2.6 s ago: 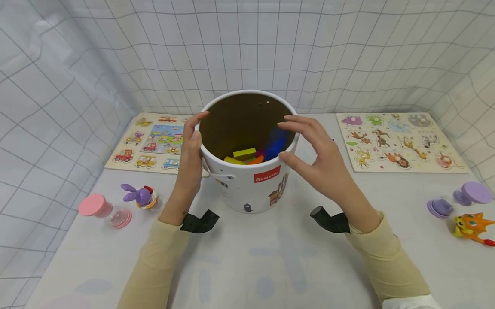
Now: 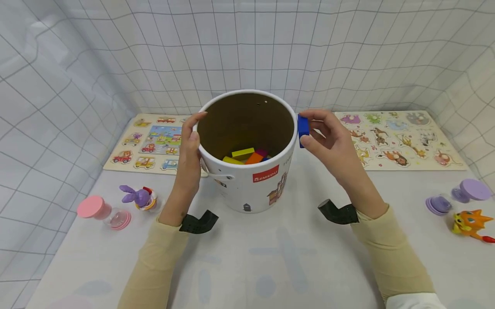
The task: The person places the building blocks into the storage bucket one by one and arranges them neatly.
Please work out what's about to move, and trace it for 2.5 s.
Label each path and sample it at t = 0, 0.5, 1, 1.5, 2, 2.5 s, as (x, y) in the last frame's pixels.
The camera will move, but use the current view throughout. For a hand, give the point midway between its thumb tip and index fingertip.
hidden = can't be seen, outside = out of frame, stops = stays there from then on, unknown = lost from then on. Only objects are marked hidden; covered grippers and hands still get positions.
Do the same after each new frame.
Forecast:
blue building block: (303, 130) (300, 129) (297, 135) (297, 135) (292, 137) (277, 141)
right hand: (296, 125) (290, 128) (282, 136) (283, 135) (274, 138) (270, 139)

